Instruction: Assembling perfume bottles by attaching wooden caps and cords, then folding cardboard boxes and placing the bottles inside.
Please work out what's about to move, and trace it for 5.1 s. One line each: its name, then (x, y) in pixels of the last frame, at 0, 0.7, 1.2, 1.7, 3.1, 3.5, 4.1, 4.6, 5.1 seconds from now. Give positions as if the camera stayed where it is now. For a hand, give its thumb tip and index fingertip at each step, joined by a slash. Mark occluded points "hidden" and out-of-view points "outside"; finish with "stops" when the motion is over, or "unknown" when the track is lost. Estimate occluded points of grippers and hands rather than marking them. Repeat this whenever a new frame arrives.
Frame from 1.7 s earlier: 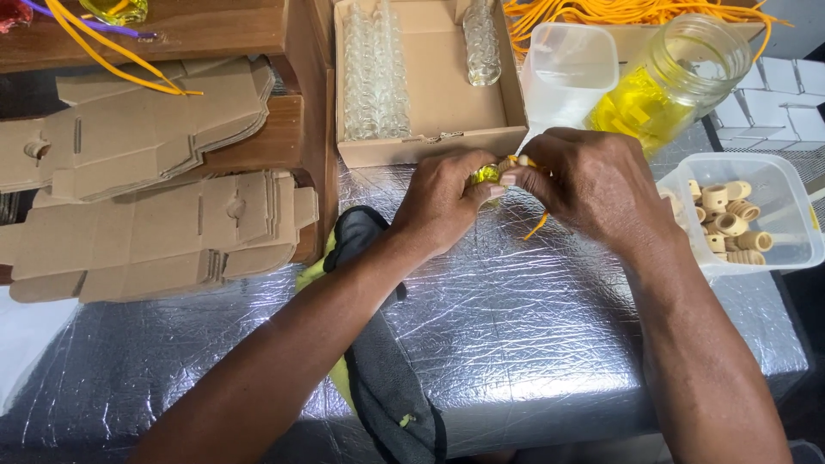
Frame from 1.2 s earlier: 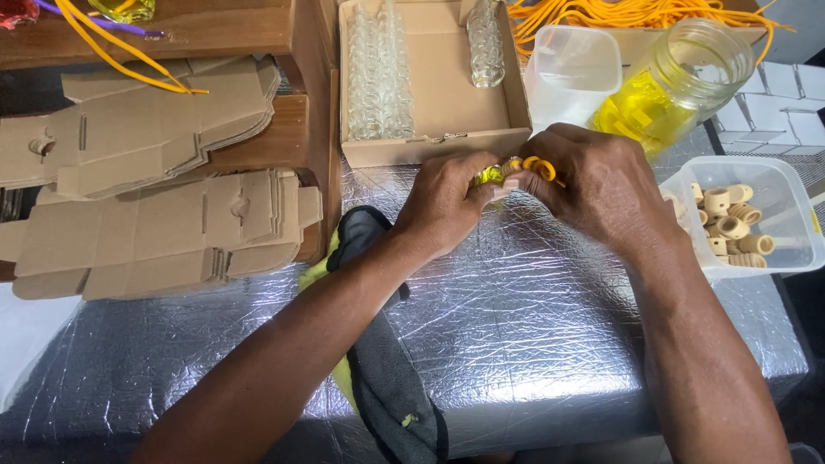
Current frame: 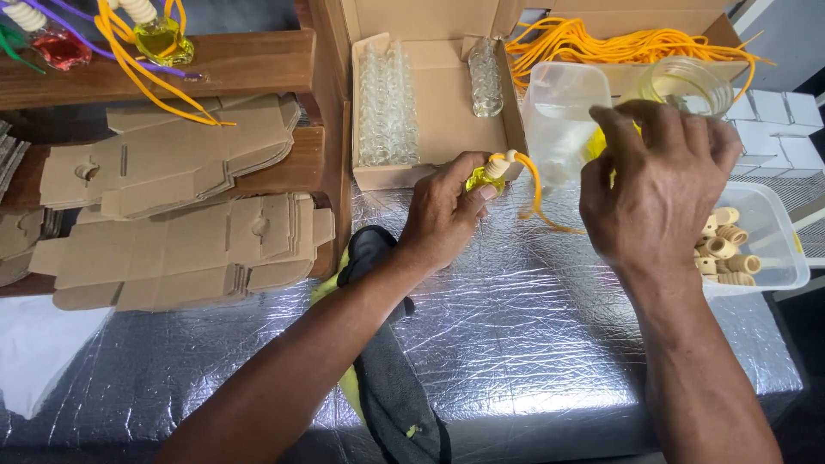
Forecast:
yellow perfume bottle with wooden cap and orange cord: (486, 177) (497, 198) (494, 193) (491, 196) (474, 210) stops
left hand: (490, 183)/(496, 168) (506, 210)/(503, 198) (507, 209)/(502, 192) (499, 206)/(502, 189) (475, 228)/(479, 209) (474, 223)/(478, 203) (137, 273)/(202, 214) (170, 319)/(185, 256) (159, 302)/(177, 261)
right hand: (602, 156)/(598, 109) (524, 195)/(519, 180) (512, 193)/(529, 182) (506, 187)/(527, 196) (499, 198)/(500, 190) (487, 205)/(492, 192) (416, 223)/(394, 213) (275, 262)/(255, 237) (287, 252)/(284, 247)

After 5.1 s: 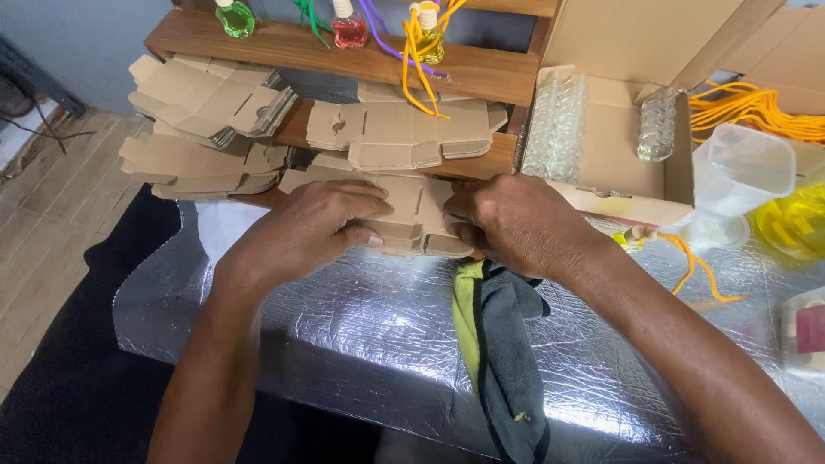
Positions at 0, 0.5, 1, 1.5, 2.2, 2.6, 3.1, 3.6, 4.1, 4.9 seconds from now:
foldable brown cardboard box: (402, 210) (405, 211) (398, 200) (607, 346) (720, 429) (678, 416) (646, 396) (637, 411) (604, 396) (649, 369)
gray and lime green cloth: (503, 351) (503, 351) (503, 351) (503, 351) (430, 303) (410, 322) (410, 322) (410, 322) (410, 322) (398, 324)
left hand: (378, 238)/(391, 211) (370, 232)/(390, 218) (391, 222)/(394, 212) (506, 374)/(504, 333) (420, 339)/(430, 324) (645, 377)/(636, 343) (608, 342)/(591, 298) (562, 340)/(598, 320) (545, 353)/(575, 313) (482, 321)/(500, 295)
right hand: (466, 229)/(461, 224) (459, 230)/(461, 224) (441, 221)/(429, 212) (708, 366)/(666, 321) (780, 418)/(755, 396) (745, 383)/(716, 346) (657, 342)/(670, 296) (631, 340)/(619, 301) (591, 462)/(614, 356) (618, 411)/(605, 356)

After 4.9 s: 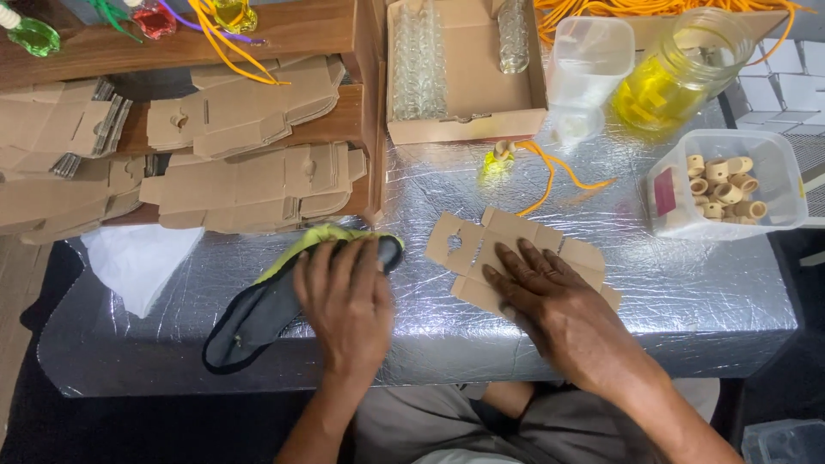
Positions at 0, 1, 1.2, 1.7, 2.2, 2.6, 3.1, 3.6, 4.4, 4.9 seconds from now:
foldable brown cardboard box: (518, 267) (519, 267) (510, 260) (513, 260) (511, 257) (515, 248) (523, 244) (500, 258) (499, 244) (496, 247)
left hand: (377, 268)/(384, 240) (491, 276)/(497, 213) (492, 272)/(489, 214) (486, 270)/(481, 209) (482, 279)/(480, 218) (515, 347)/(516, 265) (516, 344)/(490, 329) (473, 266)/(485, 222) (464, 266)/(469, 218) (485, 266)/(485, 212)
right hand: (502, 311)/(484, 267) (503, 276)/(498, 224) (506, 284)/(508, 228) (527, 283)/(523, 236) (526, 296)/(526, 230) (519, 296)/(511, 260) (490, 314)/(503, 299) (497, 259)/(496, 216) (499, 270)/(498, 220) (503, 285)/(496, 220)

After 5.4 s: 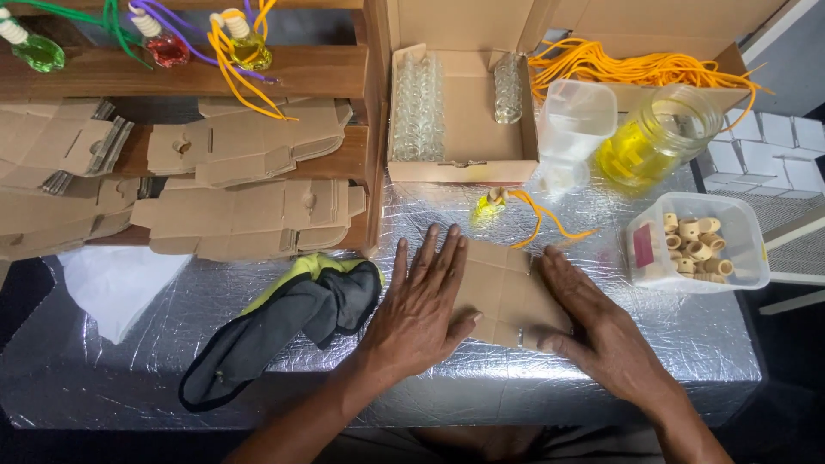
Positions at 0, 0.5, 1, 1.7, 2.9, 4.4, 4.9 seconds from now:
foldable brown cardboard box: (503, 293) (491, 292) (504, 290) (499, 292) (503, 308) (499, 333) (497, 338)
left hand: (480, 316)/(466, 245) (476, 313)/(477, 256) (424, 296)/(425, 236) (422, 319)/(412, 270) (461, 282)/(466, 255) (464, 282)/(467, 257) (471, 284)/(478, 259)
right hand: (536, 340)/(542, 262) (496, 340)/(499, 261) (561, 299)/(564, 272) (501, 283)/(516, 236) (523, 303)/(521, 262) (544, 285)/(540, 271) (534, 285)/(528, 272)

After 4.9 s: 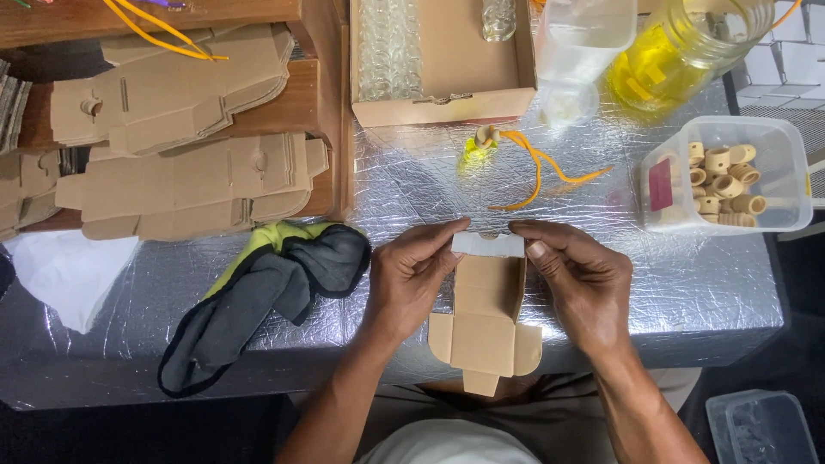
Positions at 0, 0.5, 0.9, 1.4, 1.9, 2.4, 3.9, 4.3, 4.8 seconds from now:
yellow perfume bottle with wooden cap and orange cord: (478, 150) (478, 150) (478, 150) (478, 150) (478, 150) (478, 150) (465, 245) (435, 256) (436, 255)
foldable brown cardboard box: (487, 307) (487, 307) (487, 308) (491, 313) (497, 316) (499, 284) (472, 256) (466, 241) (466, 238)
left hand: (457, 245)/(464, 216) (450, 242)/(465, 213) (459, 243)/(466, 219) (463, 247)/(471, 226) (460, 257)/(468, 236) (435, 242)/(445, 230) (415, 222)/(430, 218) (406, 220)/(425, 212) (418, 219)/(424, 217)
right hand: (530, 241)/(523, 227) (509, 253)/(514, 226) (525, 240)/(519, 218) (541, 238)/(539, 193) (514, 246)/(501, 215) (506, 248)/(485, 211) (476, 228)/(458, 214) (442, 240)/(423, 222) (451, 246)/(432, 229)

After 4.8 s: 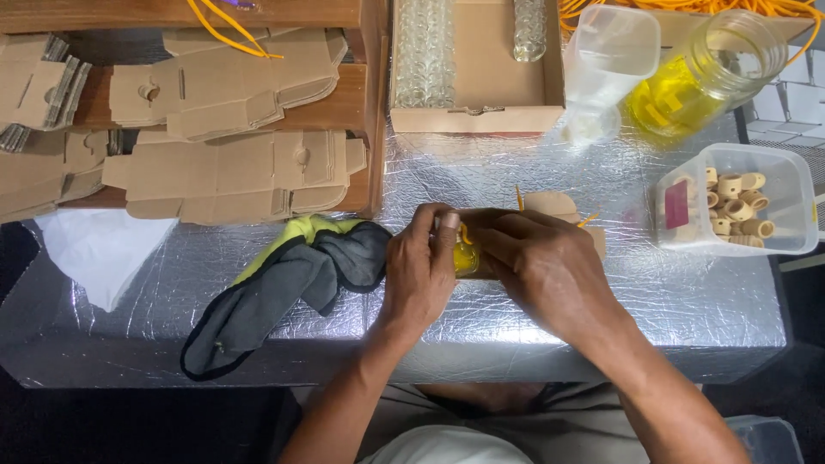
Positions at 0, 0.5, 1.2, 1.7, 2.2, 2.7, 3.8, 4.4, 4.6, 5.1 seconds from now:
right hand: (483, 247)/(467, 230) (519, 258)/(498, 227) (525, 260)/(515, 234) (530, 241)/(532, 231) (483, 227)/(481, 222) (476, 235)/(469, 230) (458, 248)/(482, 270) (481, 246)/(481, 250) (525, 224)/(536, 210) (500, 266)/(490, 228)

